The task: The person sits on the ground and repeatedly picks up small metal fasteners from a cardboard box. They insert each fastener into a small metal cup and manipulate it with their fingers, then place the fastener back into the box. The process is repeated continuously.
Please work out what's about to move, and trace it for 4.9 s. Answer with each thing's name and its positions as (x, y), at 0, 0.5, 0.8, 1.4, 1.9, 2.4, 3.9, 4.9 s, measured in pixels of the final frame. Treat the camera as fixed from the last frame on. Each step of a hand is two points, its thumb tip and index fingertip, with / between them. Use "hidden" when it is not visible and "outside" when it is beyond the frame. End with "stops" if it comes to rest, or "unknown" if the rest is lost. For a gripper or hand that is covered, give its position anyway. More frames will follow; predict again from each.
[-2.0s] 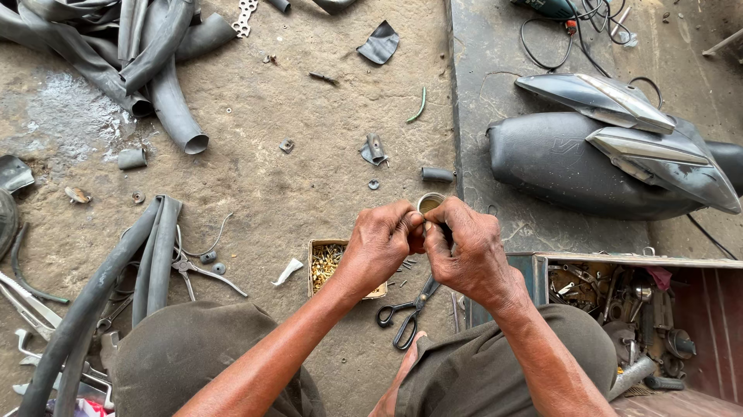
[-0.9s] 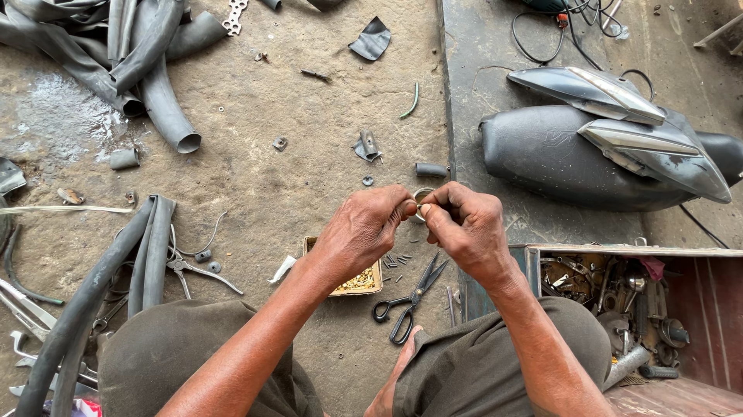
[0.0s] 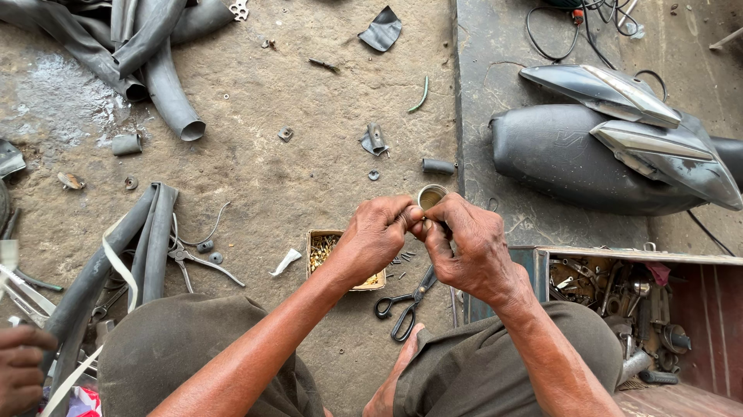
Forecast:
small brass valve pin: (423, 217) (420, 213) (422, 206) (419, 209) (416, 216) (417, 185) (419, 208) hidden
left hand: (416, 211)/(412, 228) (420, 203)/(415, 228) (414, 201)/(411, 214) (414, 201)/(414, 213) (411, 209)/(410, 225) (413, 177)/(409, 202) (417, 196)/(417, 224) (415, 212)/(407, 211)
right hand: (427, 223)/(427, 218) (426, 217)/(429, 217) (432, 206)/(426, 212) (427, 208)/(427, 204) (422, 218)/(422, 214) (427, 189)/(422, 190) (423, 216)/(427, 215) unknown

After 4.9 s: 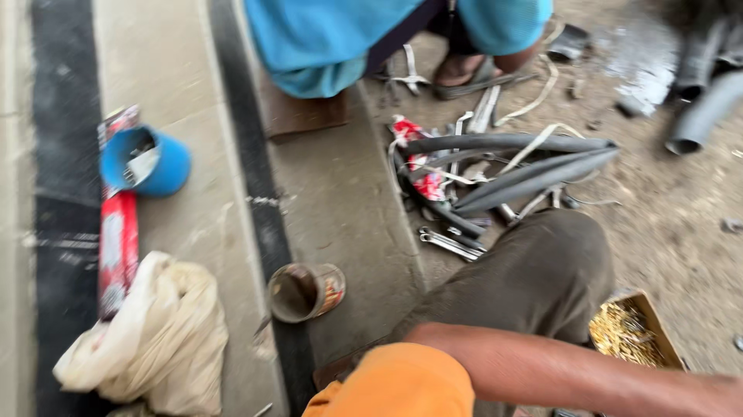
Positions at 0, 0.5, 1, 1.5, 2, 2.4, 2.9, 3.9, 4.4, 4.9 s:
cardboard box of brass fasteners: (633, 336) (633, 336) (633, 336) (633, 336) (572, 332) (572, 339) (570, 342) (587, 347) (592, 339) (592, 339)
small brass valve pin: hidden hidden hidden outside (731, 320) (706, 279) (648, 296) (643, 320) (661, 313) (661, 313)
tiny black rubber sleeve: hidden hidden hidden hidden hidden hidden hidden hidden (601, 407) (622, 364)
left hand: (714, 415)/(703, 402) (641, 296)/(646, 291) (413, 202)/(420, 199) (723, 360)/(718, 351) (694, 305)/(684, 311) (658, 267)/(665, 269) (625, 289)/(623, 289) (629, 317)/(626, 313) (633, 276)/(630, 279) (538, 319)/(537, 318)

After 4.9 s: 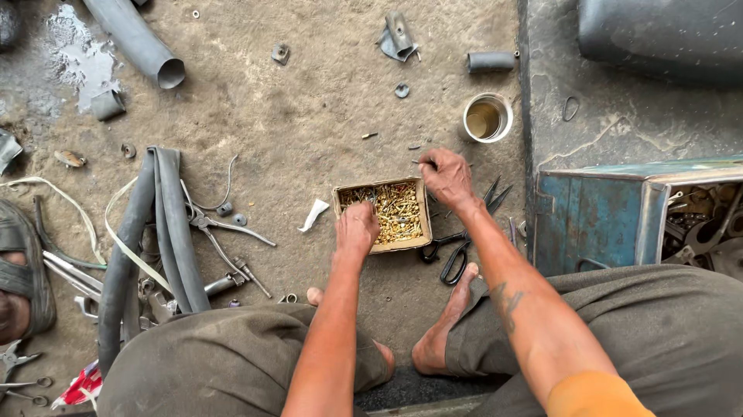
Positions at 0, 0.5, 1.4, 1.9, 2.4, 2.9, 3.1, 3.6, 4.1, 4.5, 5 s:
small brass valve pin: hidden hidden hidden hidden hidden hidden hidden (403, 171) (421, 80) (413, 60) (454, 72)
tiny black rubber sleeve: (419, 162) (444, 178) hidden hidden hidden hidden hidden hidden (554, 89) (515, 79) (468, 79)
left hand: (373, 213)/(372, 211) (371, 218)/(374, 206) (374, 215)/(383, 204) (373, 182)/(379, 190) (397, 209)/(397, 205) (395, 212)/(393, 202) (399, 213)/(395, 199) (405, 171)/(405, 172) (408, 76)/(410, 69) (403, 54)/(418, 41) (454, 81)/(455, 41)
right hand: (420, 159)/(417, 157) (445, 178)/(444, 174) (424, 165)/(427, 155) (471, 114)/(464, 117) (474, 126)/(471, 121) (471, 129)/(469, 126) (473, 129)/(469, 123) (520, 55)/(521, 64) (576, 91)/(572, 75) (537, 86)/(525, 74) (490, 79)/(478, 73)

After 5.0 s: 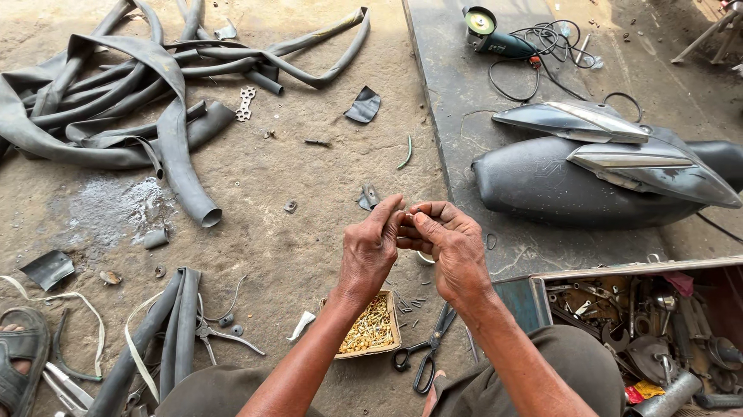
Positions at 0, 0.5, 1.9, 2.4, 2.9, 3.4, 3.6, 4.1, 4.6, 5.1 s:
small brass valve pin: (402, 211) (396, 203) (426, 225) (420, 224) (422, 228) (418, 238) (414, 242) (423, 235) (420, 252) (421, 241)
tiny black rubber sleeve: (410, 214) (415, 213) (432, 226) (426, 226) (427, 229) (422, 239) (417, 243) (427, 236) (422, 253) (426, 241)
left hand: (402, 216)/(400, 195) (397, 206)/(396, 203) (415, 229)/(419, 218) (413, 231)/(415, 218) (411, 231)/(412, 220) (411, 247)/(421, 236) (406, 240)/(418, 239) (409, 236)/(416, 234) (412, 245)/(422, 250) (415, 243)/(416, 236)
right hand: (422, 214)/(415, 211) (425, 220)/(421, 208) (437, 228)/(434, 224) (428, 229)/(430, 224) (434, 234)/(433, 224) (424, 242)/(424, 240) (418, 246)/(418, 243) (435, 240)/(436, 235) (429, 254)/(428, 249) (433, 241)/(434, 239)

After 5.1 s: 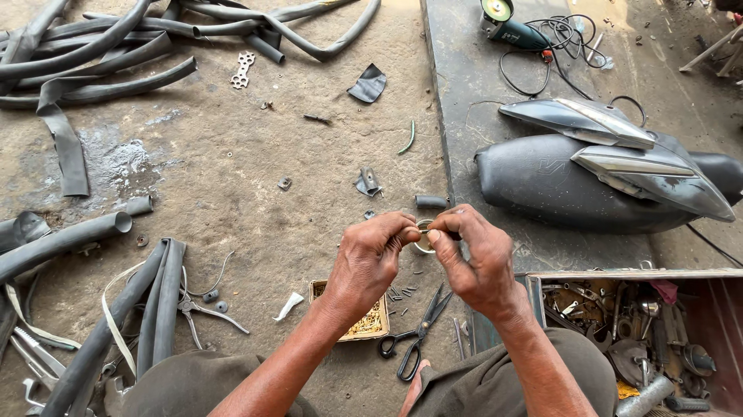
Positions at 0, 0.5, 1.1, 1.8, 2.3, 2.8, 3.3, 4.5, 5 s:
small brass valve pin: (421, 231) (415, 244) (412, 238) (412, 234) (417, 248) (417, 244) (411, 233) (416, 252) (413, 233)
tiny black rubber sleeve: (426, 232) (418, 245) (417, 240) (416, 236) (415, 235) (415, 235) (414, 235) (417, 253) (415, 234)
left hand: (415, 232)/(416, 225) (400, 242)/(412, 236) (401, 233)/(403, 237) (403, 232)/(401, 234) (404, 244)/(402, 247) (407, 243)/(400, 247) (399, 234)/(403, 228) (411, 246)/(409, 257) (407, 225)/(404, 245)
right hand: (433, 232)/(435, 230) (423, 246)/(424, 243) (414, 239)/(413, 238) (421, 235)/(420, 234) (421, 250)/(426, 248) (420, 246)/(421, 249) (420, 236)/(417, 238) (422, 259)/(423, 253) (422, 236)/(421, 234)

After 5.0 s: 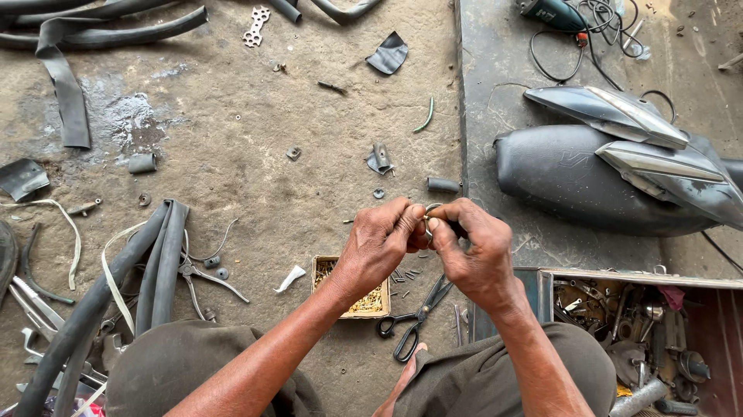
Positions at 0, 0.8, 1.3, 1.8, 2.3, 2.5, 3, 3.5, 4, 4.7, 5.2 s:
small brass valve pin: (425, 218) (430, 226) (428, 227) (425, 223) (419, 228) (417, 229) (422, 223) (427, 230) (422, 232) (423, 237) (423, 210)
left hand: (420, 209)/(414, 229) (421, 219)/(424, 237) (420, 217)/(429, 233) (420, 221)/(422, 245) (413, 226)/(416, 250) (410, 224)/(411, 245) (415, 212)/(417, 235) (419, 223)/(420, 232) (409, 231)/(416, 210) (416, 235)/(406, 237) (417, 204)/(411, 222)
right hand: (434, 222)/(433, 220) (438, 225)/(441, 223) (438, 229)/(438, 226) (430, 223)/(430, 223) (426, 232)/(426, 235) (423, 229)/(424, 233) (435, 231)/(425, 224) (437, 228)/(433, 228) (431, 239)/(432, 230) (427, 237)/(428, 236) (430, 213)/(425, 215)

